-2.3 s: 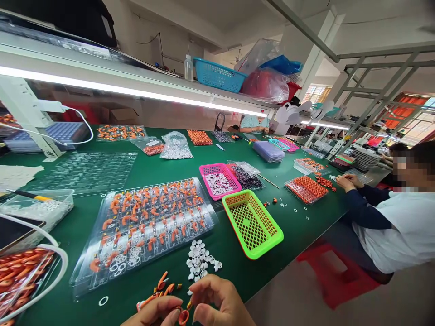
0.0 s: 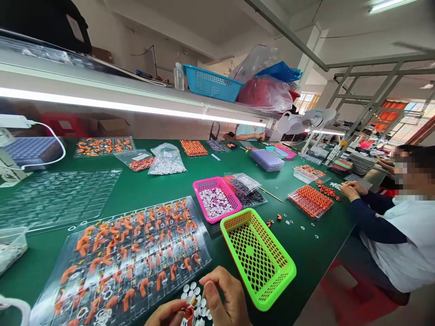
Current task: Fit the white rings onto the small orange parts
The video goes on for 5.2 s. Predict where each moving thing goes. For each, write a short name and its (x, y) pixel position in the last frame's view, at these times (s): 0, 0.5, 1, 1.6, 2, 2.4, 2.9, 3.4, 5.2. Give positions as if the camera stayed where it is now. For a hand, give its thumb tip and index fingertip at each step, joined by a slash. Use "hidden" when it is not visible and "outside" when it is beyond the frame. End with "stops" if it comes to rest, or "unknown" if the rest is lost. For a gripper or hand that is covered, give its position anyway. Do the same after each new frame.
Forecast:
small orange plastic part: (189, 313) (189, 322) outside (188, 312) (189, 311) (191, 312) (191, 322) (183, 317) hidden
right hand: (209, 284)/(200, 288) (208, 285)/(198, 293) (208, 286)/(199, 296) (204, 292)/(195, 296) (198, 298)/(192, 296) (197, 300)/(195, 305) (194, 310)/(193, 320) (195, 319)/(186, 321) outside/(186, 322)

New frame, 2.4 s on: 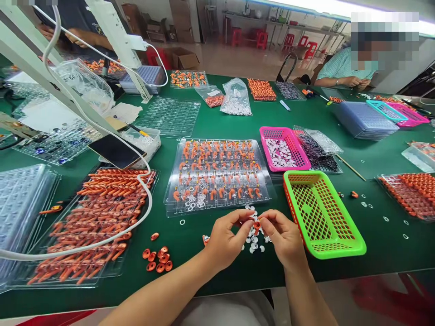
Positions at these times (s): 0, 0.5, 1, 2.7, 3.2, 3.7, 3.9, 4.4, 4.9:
small orange plastic part: (256, 225) (256, 230) (250, 224) hidden hidden (258, 240) (258, 241) (248, 250) (246, 243)
left hand: (252, 223)/(255, 214) (258, 225)/(255, 227) (259, 228)/(259, 225) unknown
right hand: (262, 220)/(259, 222) (260, 225)/(258, 230) (259, 230)/(254, 228) (254, 239)/(255, 229) (260, 249)/(253, 232) (265, 256)/(260, 250) (266, 250)/(261, 247) (254, 253)/(253, 252) (254, 251)/(250, 247)

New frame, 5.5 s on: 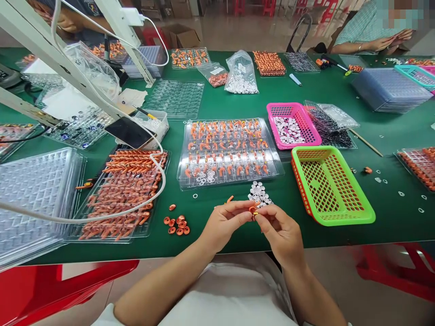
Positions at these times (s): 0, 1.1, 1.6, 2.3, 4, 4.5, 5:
small orange plastic part: (254, 211) (253, 213) (253, 212) (256, 223) hidden hidden hidden
left hand: (253, 215)/(256, 204) (255, 211)/(259, 205) (254, 214)/(259, 205) (255, 222)/(262, 216) unknown

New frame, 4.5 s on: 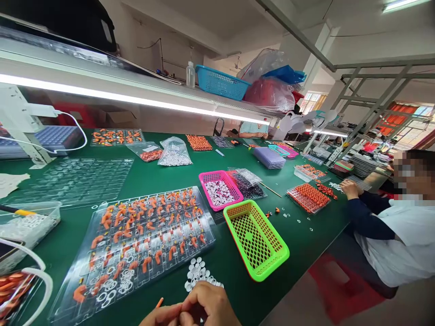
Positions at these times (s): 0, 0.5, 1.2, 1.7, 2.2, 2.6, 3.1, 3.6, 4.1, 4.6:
small orange plastic part: hidden hidden outside outside outside outside outside (177, 318) (180, 318) (185, 312)
right hand: (188, 322)/(187, 319) (187, 323)/(183, 325) (186, 322)/outside outside (184, 324)/outside (181, 321)/outside (181, 324)/outside outside outside (190, 325)/(184, 324)

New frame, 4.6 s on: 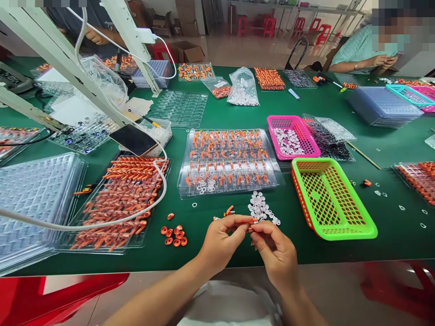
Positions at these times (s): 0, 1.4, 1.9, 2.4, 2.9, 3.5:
small orange plastic part: (252, 225) (251, 232) (250, 233) (250, 236) (250, 238) (250, 240)
left hand: (247, 226)/(254, 222) (249, 236)/(250, 235) (248, 236)/(252, 234) (248, 239)/(253, 238) (246, 240)/(253, 239) (245, 243)/(253, 243)

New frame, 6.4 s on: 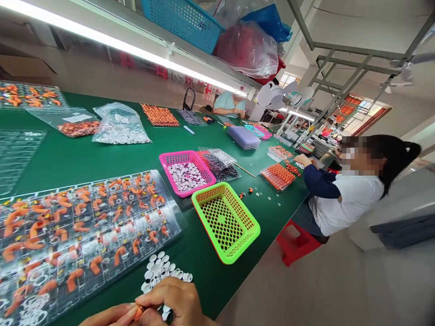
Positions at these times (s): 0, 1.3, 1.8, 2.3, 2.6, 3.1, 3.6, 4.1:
small orange plastic part: (139, 313) hidden hidden outside outside outside outside outside

